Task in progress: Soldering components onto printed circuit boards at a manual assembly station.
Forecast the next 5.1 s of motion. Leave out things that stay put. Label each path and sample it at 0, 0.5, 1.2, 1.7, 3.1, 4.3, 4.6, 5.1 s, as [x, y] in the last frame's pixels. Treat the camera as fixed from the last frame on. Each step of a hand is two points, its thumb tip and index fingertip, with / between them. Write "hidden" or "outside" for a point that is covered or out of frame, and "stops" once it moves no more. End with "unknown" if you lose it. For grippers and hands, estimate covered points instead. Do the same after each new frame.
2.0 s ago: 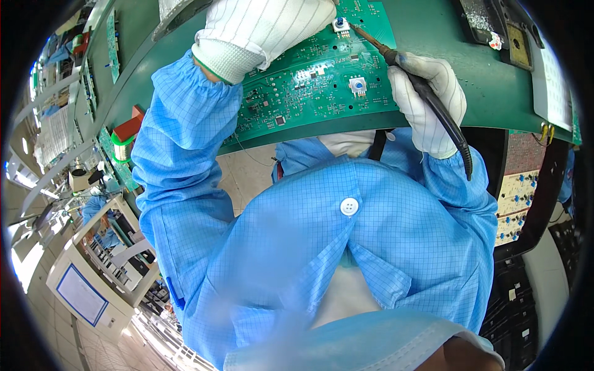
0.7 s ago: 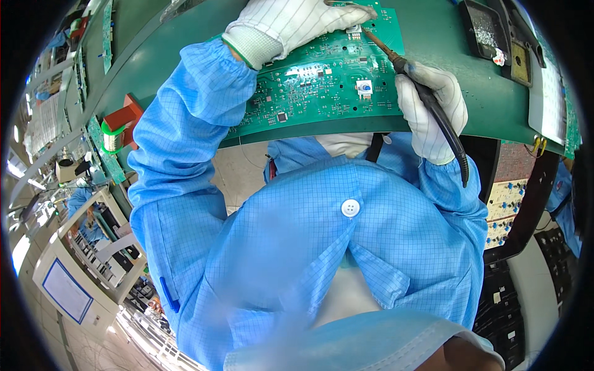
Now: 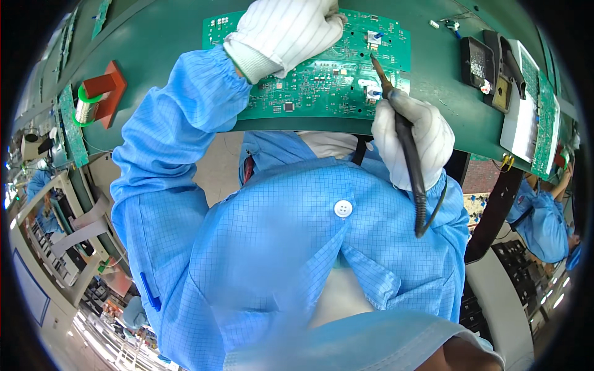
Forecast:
black soldering iron: [401, 121] [372, 102] [373, 101] [367, 102] [419, 92] [407, 84] [405, 87] [400, 89]
thin solder wire: [351, 19] [351, 24] [354, 32] [356, 31] [316, 41] [321, 45] stops
left hand: [334, 17]/[320, 16] [334, 22]/[322, 18] [330, 30]/[327, 21] [335, 22]/[330, 18] [308, 40]/[294, 35] [301, 41]/[298, 33] [300, 40]/[301, 35] [305, 46]/[302, 38]
right hand: [383, 100]/[394, 93] [359, 88]/[365, 69] [359, 79]/[365, 69] [355, 85]/[361, 72] [399, 85]/[411, 77] [397, 94]/[398, 84] [396, 98]/[401, 89] [389, 101]/[388, 87]

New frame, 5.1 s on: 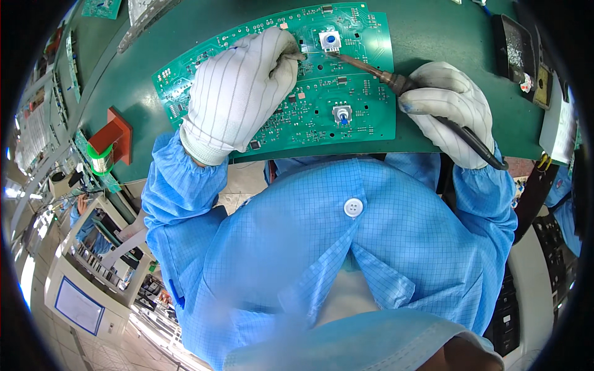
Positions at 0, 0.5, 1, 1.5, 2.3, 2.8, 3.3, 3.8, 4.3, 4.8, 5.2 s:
black soldering iron: [420, 98] [422, 100] [421, 99] [411, 101] [420, 102] [429, 105] [529, 105] [434, 86] [518, 93] [478, 123] [432, 134]
green and cream circuit board panel: [277, 79] [277, 79] [277, 79] [277, 79] [277, 79] [277, 79] [277, 79] [277, 79] [280, 36] [278, 25] [278, 25]
thin solder wire: [311, 55] [313, 54] [317, 51] [317, 53] [321, 52] [320, 50] [317, 44] [317, 43] outside [303, 57] [336, 29]
left hand: [292, 58]/[285, 50] [294, 58]/[289, 49] [294, 60]/[290, 48] [299, 61]/[293, 48] [299, 61]/[297, 46] [302, 58]/[295, 44] [309, 54]/[291, 44] [311, 51]/[288, 43] outside [274, 49]/[295, 60] [324, 35]/[296, 24]
right hand: [407, 112]/[402, 100] [409, 114]/[409, 103] [409, 114]/[404, 102] [406, 116]/[393, 104] [410, 116]/[404, 105] [421, 121]/[418, 109] [524, 112]/[532, 101] [428, 99]/[422, 84] [509, 98]/[517, 89] [459, 109]/[477, 100] [409, 127]/[425, 120]

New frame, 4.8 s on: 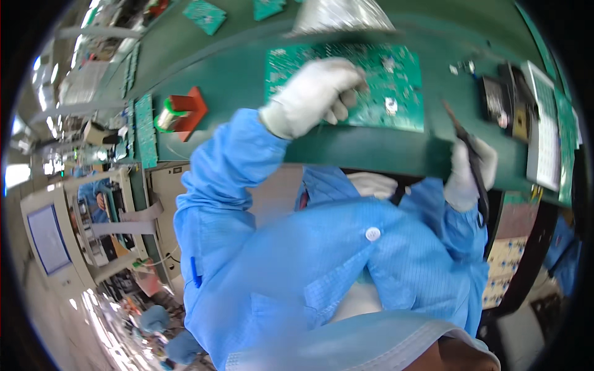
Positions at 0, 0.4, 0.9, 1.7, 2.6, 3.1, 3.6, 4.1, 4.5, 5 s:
black soldering iron: [471, 156] [437, 156] [433, 156] [432, 156] [431, 157] [437, 161] [396, 163] [392, 159] stops
thin solder wire: [367, 91] [385, 81] [397, 91] [400, 95] [394, 86] [398, 83] [381, 101] [381, 101] [380, 102] [386, 95]
left hand: [355, 80]/[361, 93] [379, 82]/[366, 74] [386, 83]/[383, 74] [392, 89]/[386, 79] [395, 100]/[369, 94] [391, 99]/[373, 86] [370, 98]/[363, 91] [368, 98]/[362, 92] [366, 101]/[361, 95] [371, 92]/[363, 88]
right hand: [457, 147]/[470, 139] [422, 153]/[432, 143] [417, 149]/[426, 142] [417, 149]/[426, 141] [416, 151]/[426, 142] [421, 153]/[432, 143] [390, 146]/[390, 140] [386, 141]/[385, 132] stops

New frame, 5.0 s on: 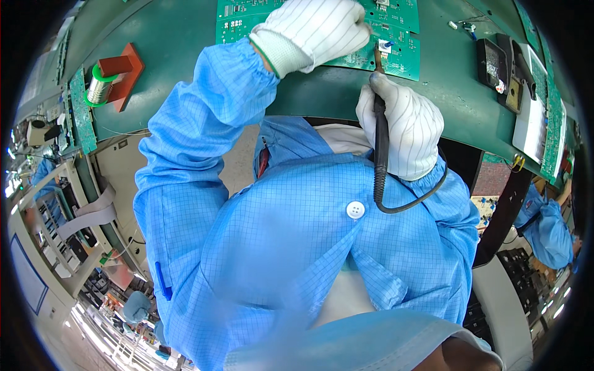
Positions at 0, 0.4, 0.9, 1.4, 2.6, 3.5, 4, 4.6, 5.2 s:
black soldering iron: [380, 109] [372, 108] [435, 112] [443, 102] [438, 98] [430, 103] [427, 105] stops
thin solder wire: [374, 35] [386, 10] [375, 15] [352, 51] [362, 51] [354, 57] stops
left hand: [356, 30]/[345, 25] [399, 40]/[345, 24] [379, 39]/[346, 19] [336, 49]/[329, 46] [348, 46]/[346, 40] [335, 53]/[337, 45] [336, 55]/[338, 47] stops
right hand: [370, 89]/[375, 80] [367, 96]/[371, 75] [418, 99]/[426, 93] [423, 95]/[436, 87] [431, 110]/[431, 98] [419, 114]/[423, 102] [414, 116]/[416, 103] [415, 113]/[417, 101] [412, 113]/[412, 99]

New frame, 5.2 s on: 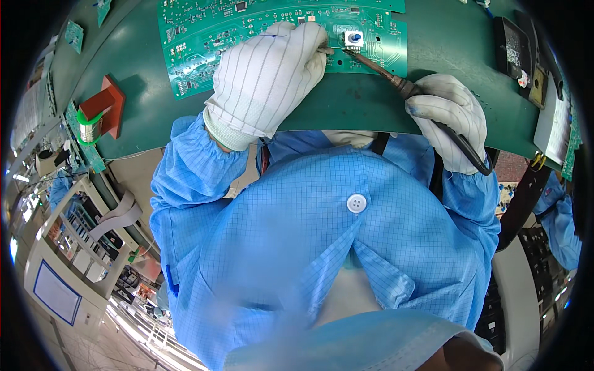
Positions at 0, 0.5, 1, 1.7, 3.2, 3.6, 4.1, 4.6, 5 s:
black soldering iron: [424, 104] [420, 104] [426, 107] [514, 109] [529, 111] [498, 84] [493, 71] stops
green and cream circuit board panel: [278, 22] [278, 22] [278, 22] [278, 22] [278, 22] [278, 22] [278, 22] [278, 22] [290, 26]
thin solder wire: [336, 50] [339, 50] [341, 50] [372, 52] [355, 57] [152, 3] [174, 37] [197, 72] [215, 97]
left hand: [317, 52]/[316, 42] [324, 54]/[321, 43] [324, 54]/[322, 43] [352, 52]/[348, 44] [327, 57]/[328, 41] [163, 5]/outside outside outside outside
right hand: [411, 114]/[409, 102] [411, 117]/[406, 104] [414, 118]/[414, 106] [505, 116]/[512, 105] [522, 107]/[532, 101] [488, 77]/[498, 66] [489, 74]/[500, 64] stops

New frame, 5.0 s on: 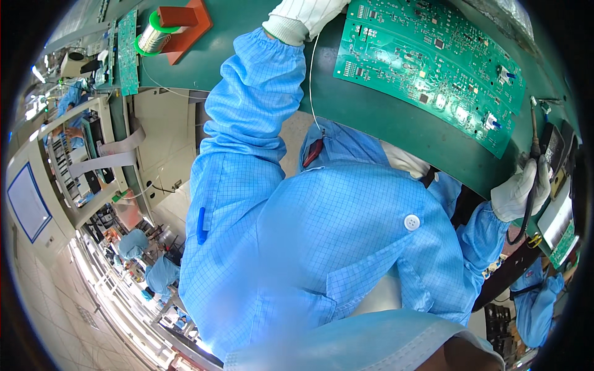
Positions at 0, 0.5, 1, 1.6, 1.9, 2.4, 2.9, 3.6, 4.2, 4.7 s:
black soldering iron: [536, 162] [544, 167] [543, 170] [543, 170] [564, 220] [571, 187] [574, 181] stops
green and cream circuit board panel: [440, 65] [443, 84] [450, 88] [449, 88] [451, 88] [451, 89] [454, 78] [430, 98] [428, 103] [429, 102]
thin solder wire: [312, 74] [315, 60] [320, 56] outside outside outside outside [353, 2] [352, 8] [353, 8]
left hand: outside outside outside outside outside outside [328, 20]/[284, 11] [362, 42]/[343, 9] [364, 53]/[345, 12] [371, 67]/[343, 11]
right hand: [530, 162]/[539, 159] [537, 168]/[546, 168] [534, 166]/[540, 163] [537, 171]/[545, 166] [561, 234]/[565, 220] [570, 201]/[573, 193] [521, 153]/[526, 147] [511, 155]/[515, 140] [502, 151]/[513, 143] [500, 150]/[513, 140]

